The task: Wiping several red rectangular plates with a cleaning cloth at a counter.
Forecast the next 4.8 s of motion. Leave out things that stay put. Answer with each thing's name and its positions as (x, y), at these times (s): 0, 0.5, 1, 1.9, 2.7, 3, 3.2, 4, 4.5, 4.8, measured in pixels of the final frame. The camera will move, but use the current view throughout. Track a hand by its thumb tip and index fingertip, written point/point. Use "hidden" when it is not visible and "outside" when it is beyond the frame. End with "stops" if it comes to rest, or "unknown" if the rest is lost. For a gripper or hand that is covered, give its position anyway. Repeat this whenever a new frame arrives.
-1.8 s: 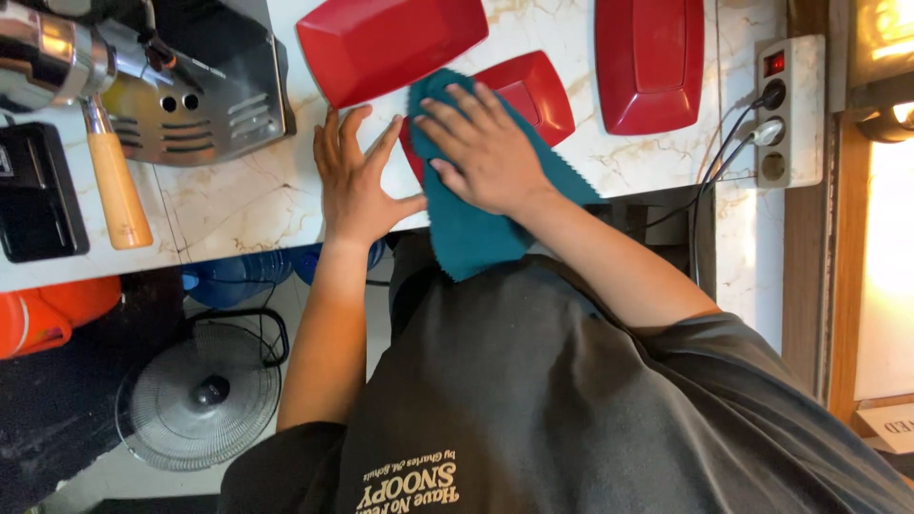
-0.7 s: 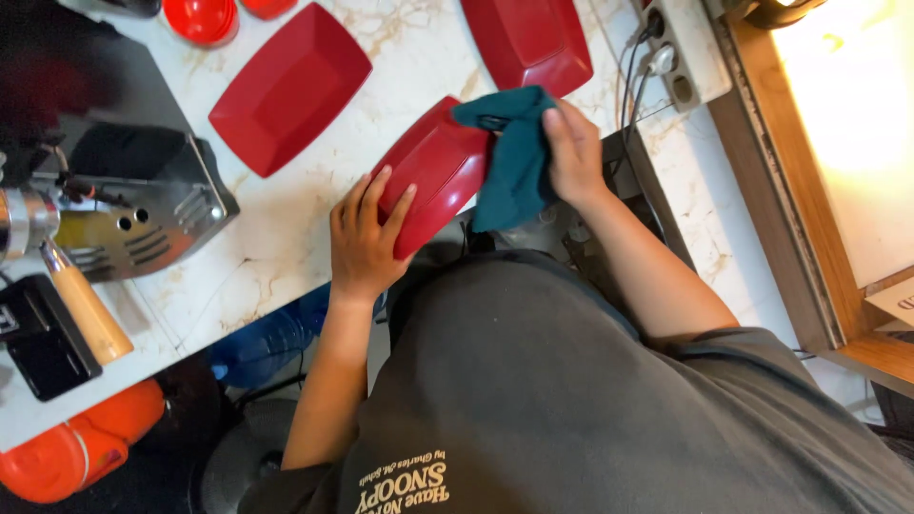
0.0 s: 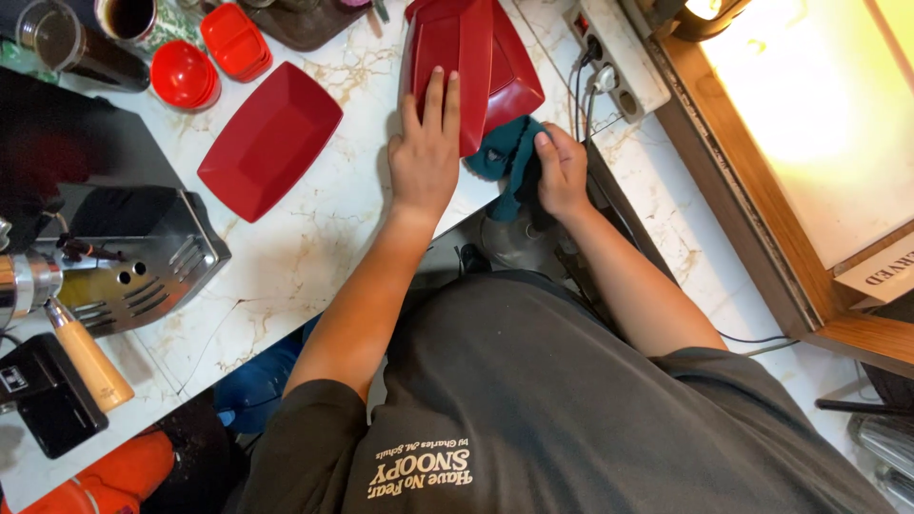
teal cleaning cloth: (507, 161) (514, 169) (492, 171) (485, 166) (371, 169) (331, 205) (375, 166) (382, 159) (328, 205) (375, 176)
red rectangular plate: (450, 71) (475, 50) (453, 53) stops
red rectangular plate: (270, 141) (270, 141) (264, 144) (317, 153) (348, 161) (354, 149) (356, 163) (358, 163) (357, 153) (358, 161)
left hand: (432, 133)/(444, 72) (523, 115)/(495, 36) (294, 191)/(240, 161) (316, 235)/(304, 221) (346, 235)/(235, 195) (340, 225)/(234, 190) (352, 236)/(238, 193) stops
right hand: (541, 136)/(529, 141) (542, 143)/(530, 150) (512, 142)/(505, 144) (506, 141)/(501, 142) (328, 209)/(325, 142) (311, 253)/(292, 202) (346, 193)/(347, 137) (344, 187)/(344, 130) (305, 272)/(297, 208) (361, 220)/(365, 165)

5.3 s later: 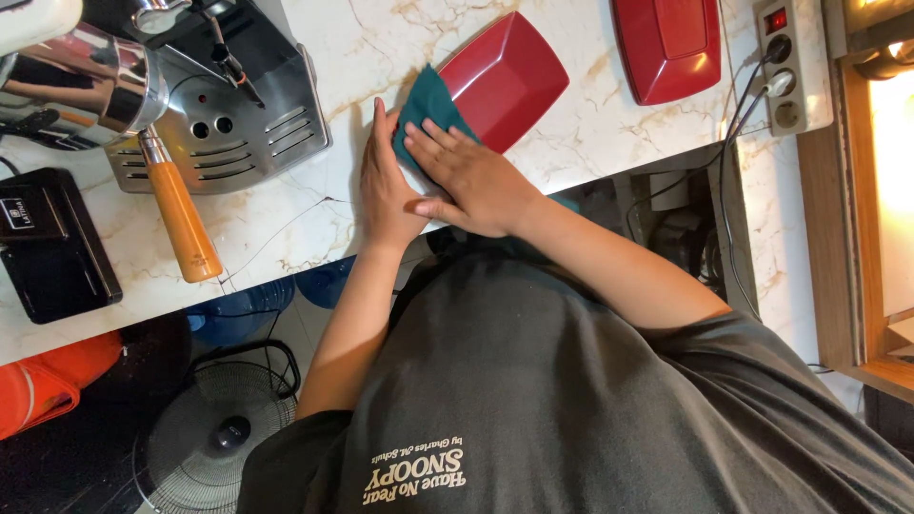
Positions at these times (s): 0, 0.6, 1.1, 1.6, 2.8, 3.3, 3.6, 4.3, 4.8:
teal cleaning cloth: (450, 140) (535, 113) (496, 156) (473, 114) (471, 158) (459, 159) (469, 156) (493, 147) (491, 147)
left hand: (449, 165)/(374, 109) (468, 187)/(396, 103) (468, 188)/(390, 106) (458, 185)/(391, 104) (453, 182)/(377, 98) (463, 181)/(374, 102) stops
right hand: (415, 212)/(409, 137) (478, 132)/(499, 59) (473, 184)/(473, 141) (429, 174)/(437, 101) (451, 219)/(451, 174) (420, 172)/(407, 139) (421, 165)/(422, 123) (459, 142)/(473, 85) (441, 163)/(443, 90)

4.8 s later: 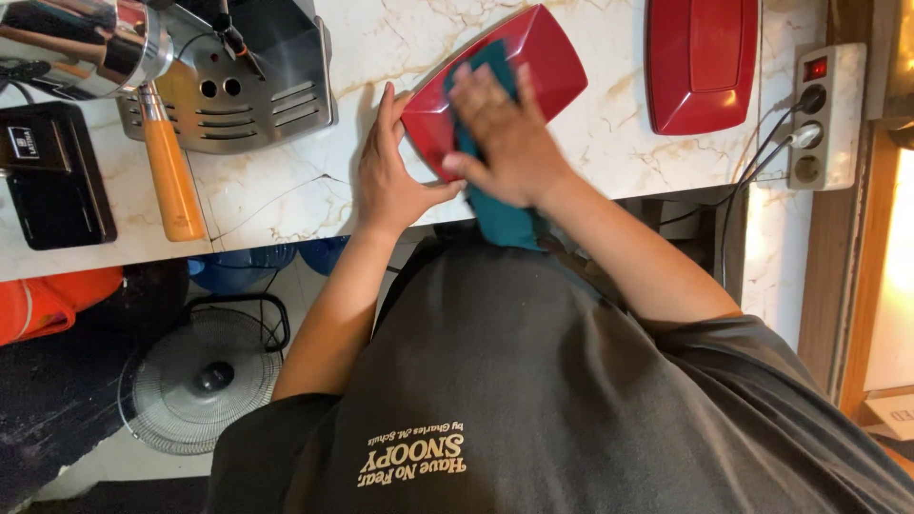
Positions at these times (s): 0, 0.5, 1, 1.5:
teal cleaning cloth: (496, 147) (469, 165) (527, 150) (539, 145)
right hand: (442, 157)/(456, 82) (449, 214)/(438, 157) (488, 172)/(507, 110) (512, 153)/(532, 98)

